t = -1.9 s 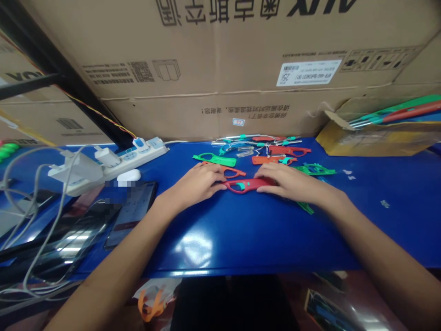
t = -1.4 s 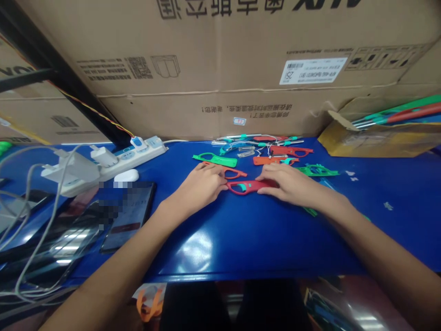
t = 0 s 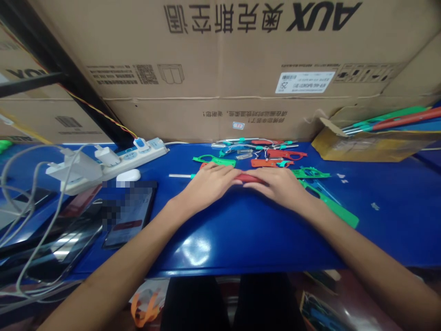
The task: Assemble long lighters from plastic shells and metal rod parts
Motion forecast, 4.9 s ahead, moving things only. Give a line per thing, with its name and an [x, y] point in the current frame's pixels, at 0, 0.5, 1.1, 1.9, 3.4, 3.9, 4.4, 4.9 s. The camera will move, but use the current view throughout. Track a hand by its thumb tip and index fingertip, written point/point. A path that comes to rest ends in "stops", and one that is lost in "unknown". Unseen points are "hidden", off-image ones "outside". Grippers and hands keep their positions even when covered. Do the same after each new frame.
red long lighter with metal rod: [236, 177] [231, 168] [234, 172] [234, 184] [231, 191] [237, 189] stops
left hand: [240, 182]/[241, 174] [239, 176]/[242, 162] [237, 180]/[241, 161] [234, 187]/[237, 181] [230, 196]/[227, 192] [235, 195]/[234, 196] [237, 194]/[235, 193] [237, 192]/[235, 192]
right hand: [247, 184]/[243, 174] [252, 176]/[251, 174] [252, 181]/[245, 165] [242, 190]/[241, 183] [246, 195]/[242, 188] [247, 193]/[241, 188] [249, 190]/[242, 186] [248, 195]/[247, 187]

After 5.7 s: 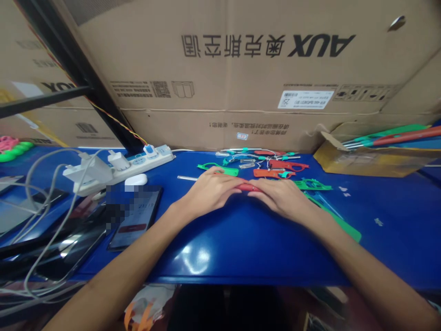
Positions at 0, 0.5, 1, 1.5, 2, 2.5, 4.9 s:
red long lighter with metal rod: [239, 187] [238, 188] [254, 155] [242, 177] [238, 174] [236, 170] [220, 191]
left hand: [242, 190]/[247, 186] [238, 191]/[247, 183] [214, 150]/[212, 144] [239, 164]/[250, 167] [231, 158]/[242, 162] [233, 156]/[245, 164] [232, 165]/[245, 174]
right hand: [251, 194]/[246, 185] [249, 198]/[241, 189] [265, 172]/[271, 185] [244, 197]/[243, 195] [236, 192]/[241, 196] [233, 187]/[241, 194] [395, 208]/[404, 221]

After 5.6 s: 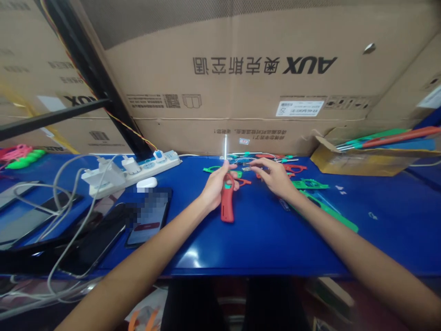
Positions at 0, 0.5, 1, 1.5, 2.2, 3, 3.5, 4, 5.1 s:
red long lighter with metal rod: [227, 186] [225, 185] [226, 186] [226, 190] [237, 170] [242, 161] [242, 163] [241, 166] [253, 181]
small screwdriver with red and blue handle: [283, 203] [283, 203] [283, 203] [283, 203] hidden hidden hidden [301, 155] [276, 187]
left hand: [235, 160]/[238, 166] [223, 162]/[224, 166] [222, 164]/[223, 167] [223, 169]/[222, 168] [242, 165]/[246, 168] [253, 178]/[256, 189] [252, 176]/[255, 191] [251, 174]/[252, 184] [257, 188]/[258, 198]
right hand: [252, 167]/[250, 168] [236, 207]/[233, 211] [237, 205]/[234, 210] [236, 211]/[235, 213] [247, 184]/[240, 191] [252, 191]/[245, 196] [276, 205]/[294, 207] [309, 152]/[311, 152] [282, 178]/[283, 175]

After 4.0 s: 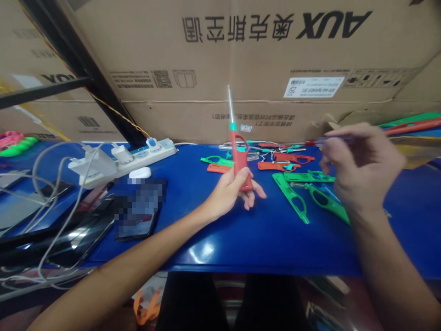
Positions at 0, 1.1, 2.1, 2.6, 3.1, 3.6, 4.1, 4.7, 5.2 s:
red long lighter with metal rod: [240, 155] [253, 173] [253, 172] [253, 172] [255, 172] [254, 173] [255, 173] [257, 172] [249, 169]
small screwdriver with red and blue handle: [314, 143] [280, 182] [278, 182] [276, 180] [271, 180] [269, 177] [273, 181] [270, 183] [271, 179]
left hand: [251, 166]/[252, 176] [257, 180]/[259, 191] [258, 180]/[258, 191] [258, 180]/[258, 191] [258, 180]/[260, 192] [257, 180]/[260, 192] [258, 178]/[262, 192] [262, 182]/[263, 191] [258, 180]/[259, 185]
right hand: [324, 139]/[326, 138] [287, 171]/[288, 168] [287, 174]/[287, 166] [282, 172]/[285, 153] [276, 173]/[276, 156] [281, 169]/[272, 148] [274, 175]/[269, 157] [272, 178]/[265, 159] [275, 171]/[268, 158]

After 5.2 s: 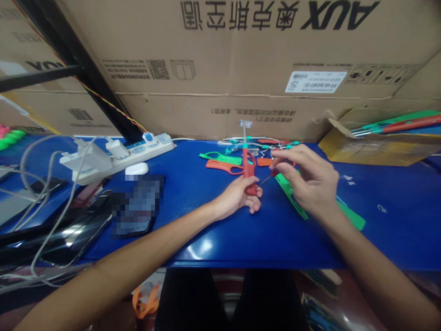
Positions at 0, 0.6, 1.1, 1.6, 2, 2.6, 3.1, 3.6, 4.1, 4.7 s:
left hand: [258, 176]/[259, 182] [253, 178]/[257, 183] stops
right hand: [277, 167]/[270, 154] [278, 173]/[271, 142] [272, 177]/[269, 161] [279, 169]/[268, 150] [281, 172]/[265, 150] [272, 179]/[268, 171] [276, 170]/[265, 163] [275, 172]/[260, 156] [281, 169]/[266, 148] [275, 173]/[267, 166]

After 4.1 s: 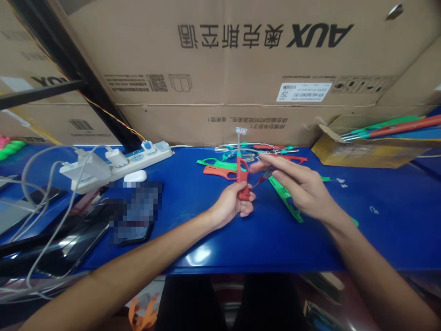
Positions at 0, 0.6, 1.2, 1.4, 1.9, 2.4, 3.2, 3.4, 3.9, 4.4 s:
red long lighter with metal rod: [242, 171] [246, 171] [246, 172] [248, 171] [253, 155] [270, 155] [264, 181] [265, 183] [279, 163] [271, 152]
small screwdriver with red and blue handle: [260, 181] [265, 184] [264, 187] [269, 186] [278, 199] [261, 202] stops
left hand: [246, 182]/[251, 187] [248, 183]/[254, 190] [249, 183]/[253, 191] [252, 183]/[253, 191] [250, 174]/[256, 181] [254, 185]/[255, 157] [260, 196]/[260, 177] [256, 188]/[260, 179] [235, 163]/[244, 160] [263, 196]/[260, 183]
right hand: [273, 174]/[257, 155] [268, 179]/[259, 172] [269, 190]/[268, 184] [266, 184]/[277, 180] [261, 172]/[264, 176] [262, 167]/[259, 163] [260, 188]/[251, 177] [258, 187]/[251, 182] [269, 166]/[260, 178] [265, 172]/[270, 140]

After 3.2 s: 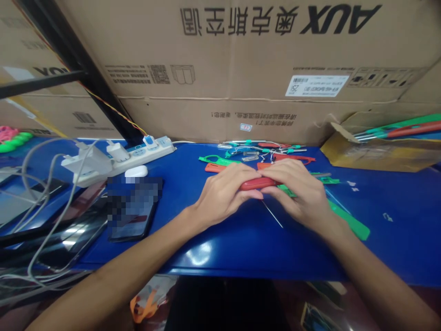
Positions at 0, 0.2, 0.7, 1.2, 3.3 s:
red long lighter with metal rod: [269, 182] [270, 185] [286, 163] [278, 150] [420, 120]
left hand: [264, 199]/[264, 178] [260, 190]/[264, 180] [237, 162]/[248, 158] [267, 198]/[264, 184] [209, 218]/[218, 228]
right hand: [264, 189]/[255, 177] [262, 189]/[255, 183] [274, 167]/[265, 178] [270, 172]/[277, 138] [390, 113]/[386, 113]

